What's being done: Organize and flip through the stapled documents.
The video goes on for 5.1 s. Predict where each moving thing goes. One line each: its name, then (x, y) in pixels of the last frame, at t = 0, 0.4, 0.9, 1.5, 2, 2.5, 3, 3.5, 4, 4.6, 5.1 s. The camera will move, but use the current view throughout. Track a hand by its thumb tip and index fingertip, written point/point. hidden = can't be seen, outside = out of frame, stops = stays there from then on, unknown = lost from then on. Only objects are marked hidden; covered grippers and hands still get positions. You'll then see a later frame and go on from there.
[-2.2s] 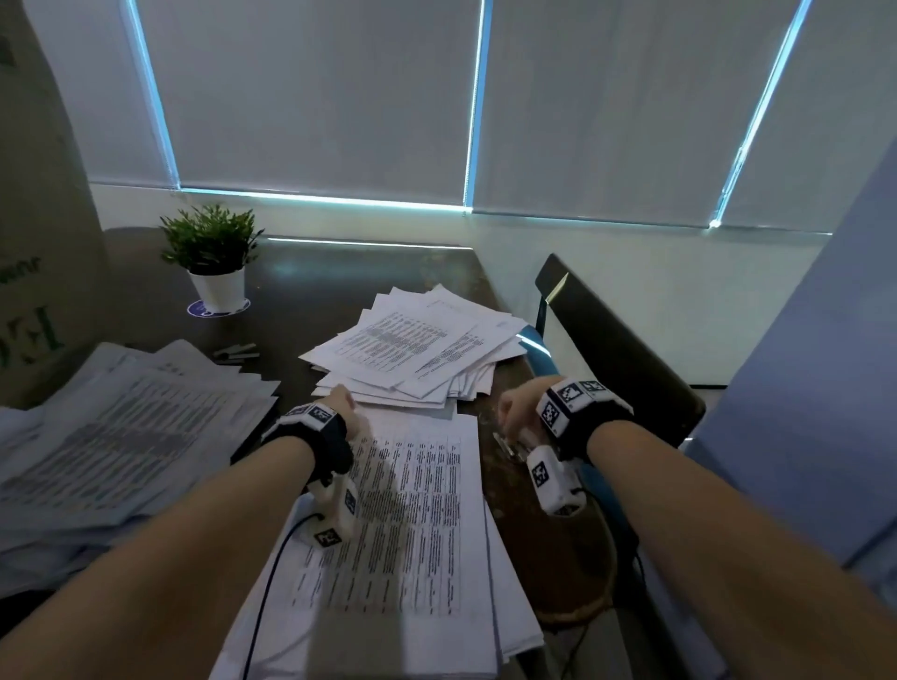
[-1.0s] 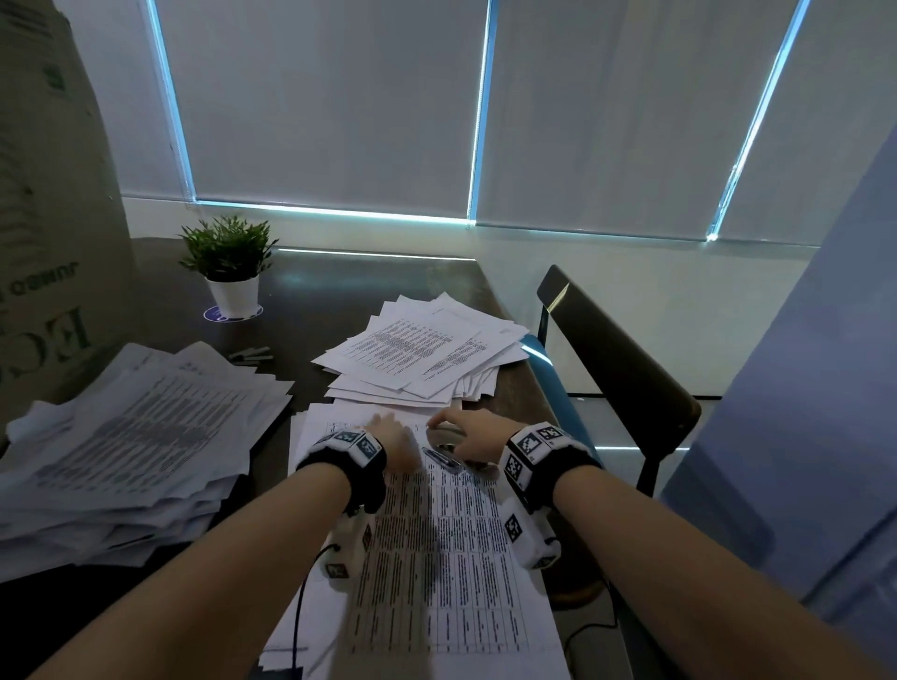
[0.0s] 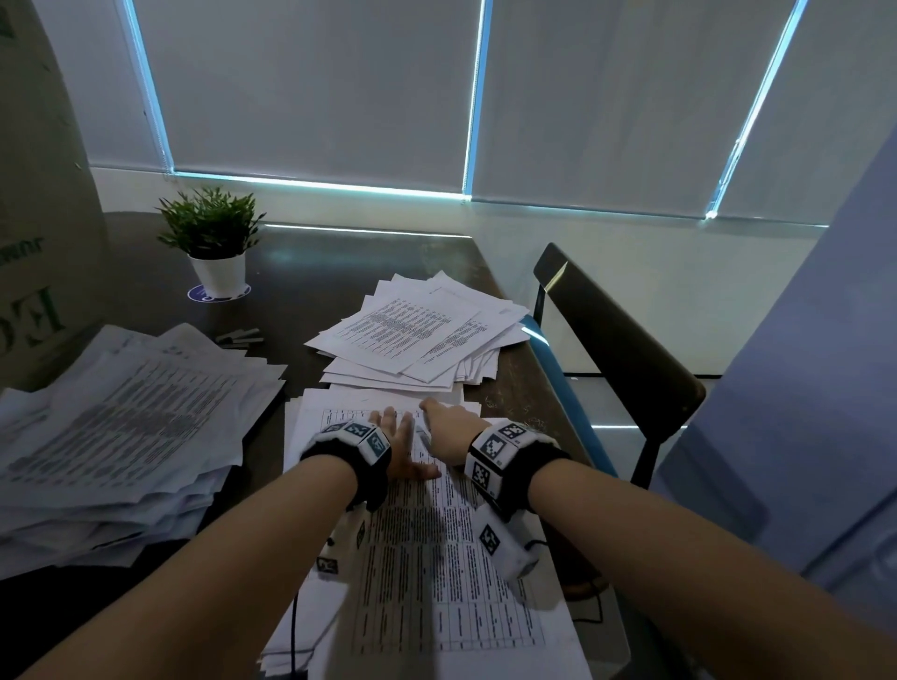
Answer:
metal staple remover: (425, 437) (450, 418) (485, 393) (551, 439) (558, 449) (564, 460) (571, 470) hidden hidden (538, 446) (516, 420)
stapled printed document: (442, 547) (442, 547) (442, 547) (442, 547) (442, 547) (445, 491) (400, 340) (426, 316) (425, 330) stops
left hand: (433, 471)/(404, 410) (435, 471)/(400, 409) (472, 419)/(462, 414) (522, 415)/(521, 419) (424, 432)/(412, 424) (383, 406)/(361, 413) (351, 338)/(338, 343) (352, 401)/(325, 396) (377, 433)/(353, 398) (397, 444)/(381, 435) (415, 461)/(348, 410)
right hand: (426, 432)/(424, 404) (417, 416)/(425, 393) (490, 413)/(488, 377) (560, 432)/(560, 416) (499, 430)/(520, 442) (472, 403)/(483, 398) (448, 347)/(465, 356) (467, 337)/(457, 332) (462, 383)/(461, 380) (556, 459)/(553, 436) (506, 404)/(500, 382)

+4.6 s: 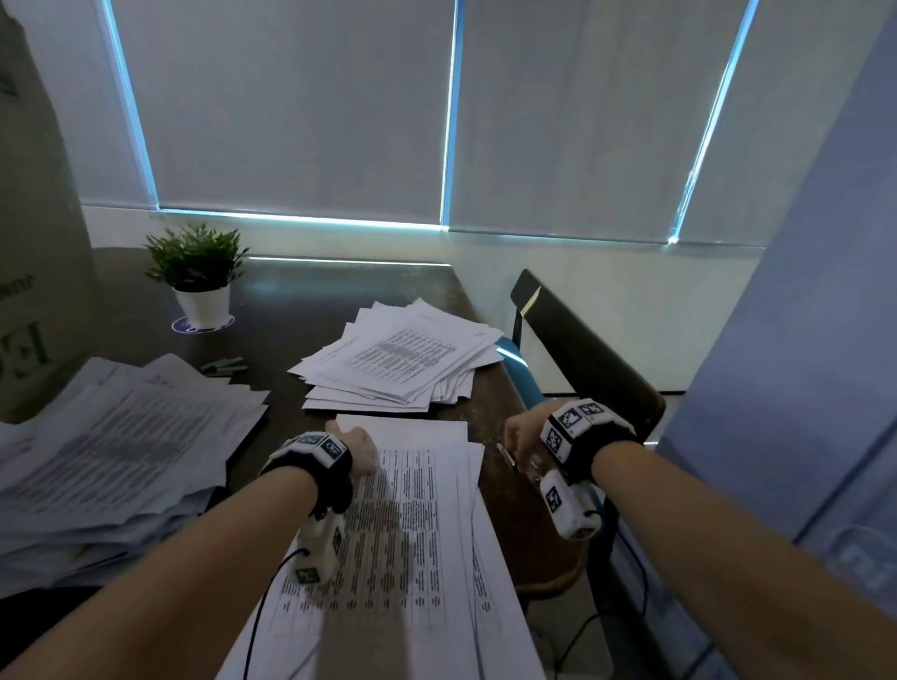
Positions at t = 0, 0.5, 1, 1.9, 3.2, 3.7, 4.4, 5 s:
metal staple remover: (509, 457) (486, 433) (383, 448) (350, 423) hidden hidden hidden hidden
stapled printed document: (371, 533) (371, 533) (371, 533) (371, 533) (390, 537) (383, 442) (402, 425) (384, 431)
left hand: (376, 461)/(361, 453) (393, 475)/(329, 430) (397, 479)/(344, 428) (388, 485)/(342, 428) (341, 462)/(317, 443) (329, 384)/(323, 391) (330, 424)/(307, 433) (322, 406)/(313, 414)
right hand: (525, 467)/(523, 448) (477, 417)/(472, 398) (393, 444)/(366, 422) (355, 416)/(351, 397) (448, 463)/(458, 457) (431, 434)/(436, 421) (460, 416)/(458, 423) (433, 433)/(434, 413)

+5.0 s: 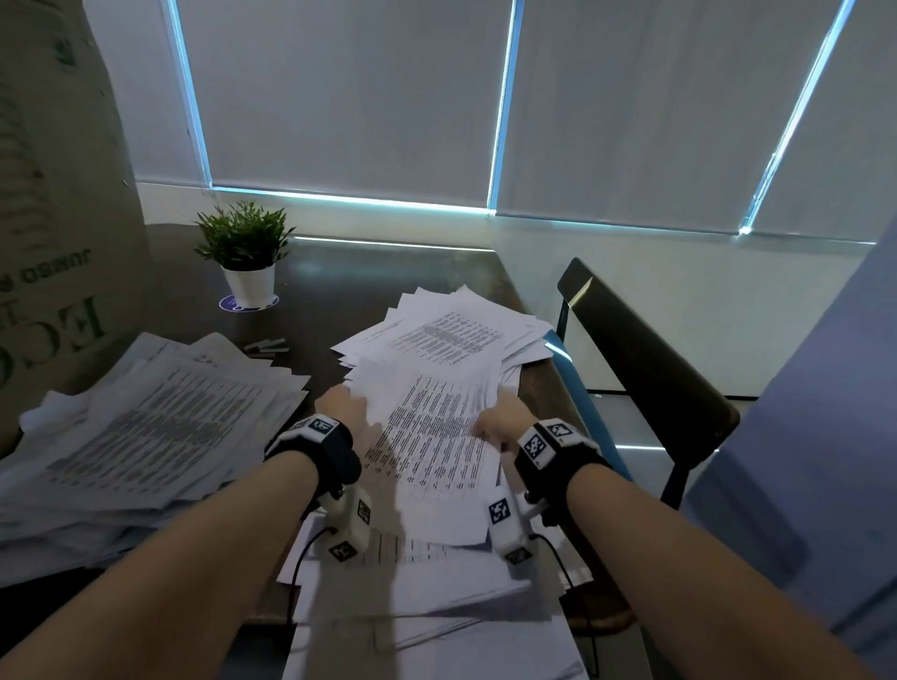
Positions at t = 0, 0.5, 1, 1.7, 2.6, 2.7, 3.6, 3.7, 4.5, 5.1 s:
stapled printed document: (428, 432) (459, 308) (474, 273) (460, 335) (420, 279) (414, 270) (460, 340) stops
stapled printed document: (428, 572) (428, 572) (428, 572) (428, 572) (428, 572) (428, 572) (459, 473) (456, 484) (458, 507) (464, 514)
left hand: (362, 398)/(353, 404) (387, 355)/(379, 342) (427, 279)/(411, 266) (386, 346)/(387, 353) unknown
right hand: (477, 434)/(478, 412) (490, 315)/(499, 317) (490, 337)/(492, 330) (517, 358)/(512, 363) (500, 311)/(497, 330) (508, 308)/(508, 328) (494, 444)/(501, 427) (509, 453)/(523, 428) (562, 475)/(560, 428) (576, 477)/(542, 461)

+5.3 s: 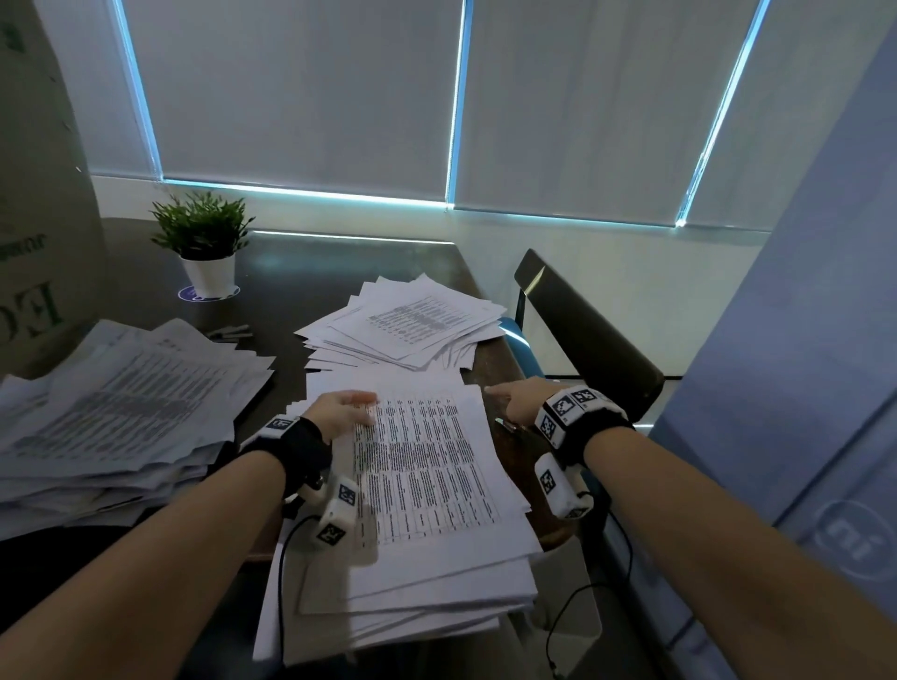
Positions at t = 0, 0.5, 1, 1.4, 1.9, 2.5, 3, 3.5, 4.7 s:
metal staple remover: (507, 426) (423, 408) (396, 401) hidden hidden hidden (511, 430) stops
stapled printed document: (421, 465) (418, 472) (411, 481) (406, 484) (407, 487) (407, 479) (394, 429) (395, 323) (415, 308)
stapled printed document: hidden hidden hidden hidden hidden hidden hidden (416, 474) (412, 448)
left hand: (368, 424)/(373, 405) (369, 422)/(372, 404) (375, 422)/(373, 403) (375, 423)/(375, 404) (372, 419)/(375, 405) (367, 419)/(370, 392) (344, 379)/(335, 374) (347, 314)/(347, 321) (360, 405)/(317, 388)
right hand: (514, 413)/(484, 388) (432, 397)/(405, 379) (403, 400)/(393, 380) (395, 403)/(392, 386) (391, 383)/(389, 362) (424, 399)/(419, 378) (492, 377)/(510, 368) (451, 352)/(451, 352) (421, 341)/(430, 351)

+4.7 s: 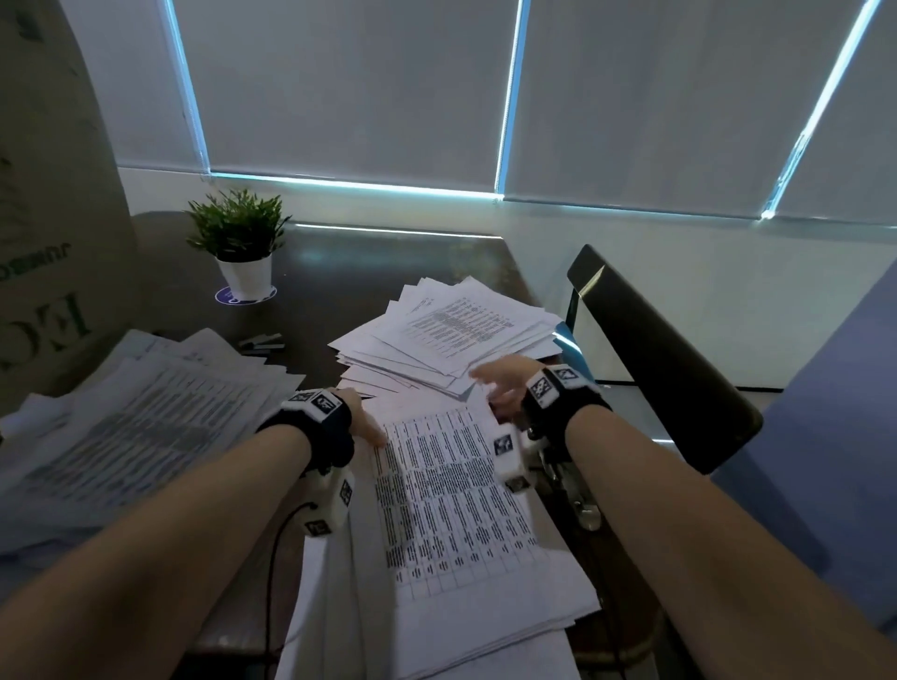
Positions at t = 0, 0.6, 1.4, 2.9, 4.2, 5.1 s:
metal staple remover: (577, 499) (577, 499) hidden (440, 460) (504, 472) (459, 456)
stapled printed document: (451, 498) (453, 491) (477, 556) (475, 565) (475, 556) (477, 582)
left hand: (394, 440)/(348, 413) (382, 395)/(317, 395) (393, 448)/(384, 442) (429, 440)/(387, 418) (423, 440)/(399, 415) (454, 472)/(431, 412)
right hand: (466, 367)/(476, 380) (476, 383)/(477, 391) (568, 481)/(547, 464) (450, 452)/(435, 412) (497, 447)/(469, 440) (468, 447)/(456, 454)

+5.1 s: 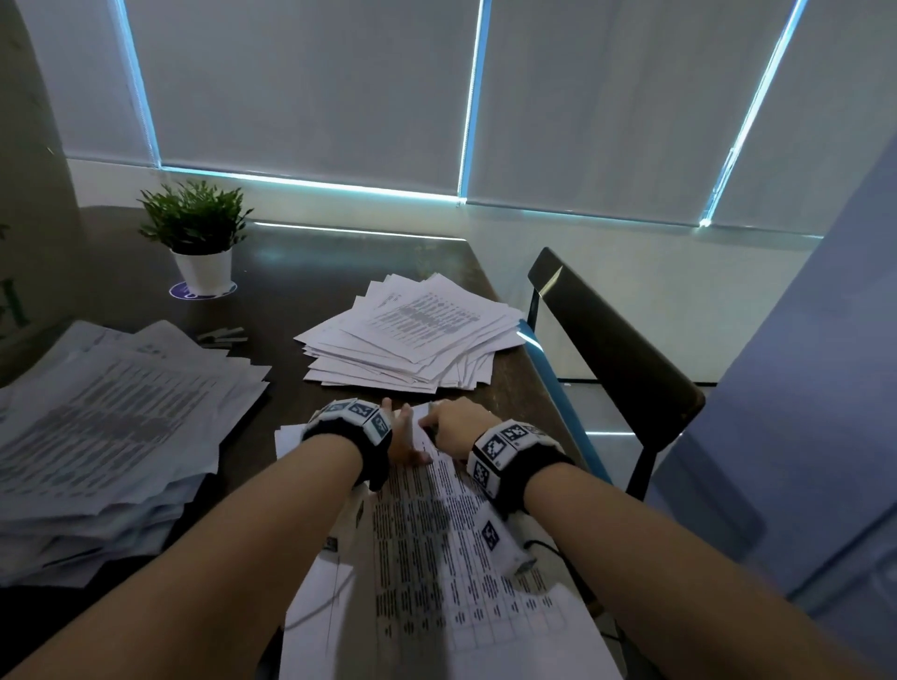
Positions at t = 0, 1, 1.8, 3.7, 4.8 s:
metal staple remover: (432, 433) (479, 429) (594, 440) hidden hidden
stapled printed document: (442, 554) (442, 554) (442, 554) (434, 492) (425, 327)
left hand: (425, 456)/(402, 400) (431, 439)/(424, 411) (574, 452)/(566, 446) (363, 442)/(357, 441) (384, 437)/(369, 412)
right hand: (439, 430)/(427, 438) (484, 420)/(453, 415) (584, 431)/(558, 407) (468, 440)/(489, 438) (455, 367)/(451, 365)

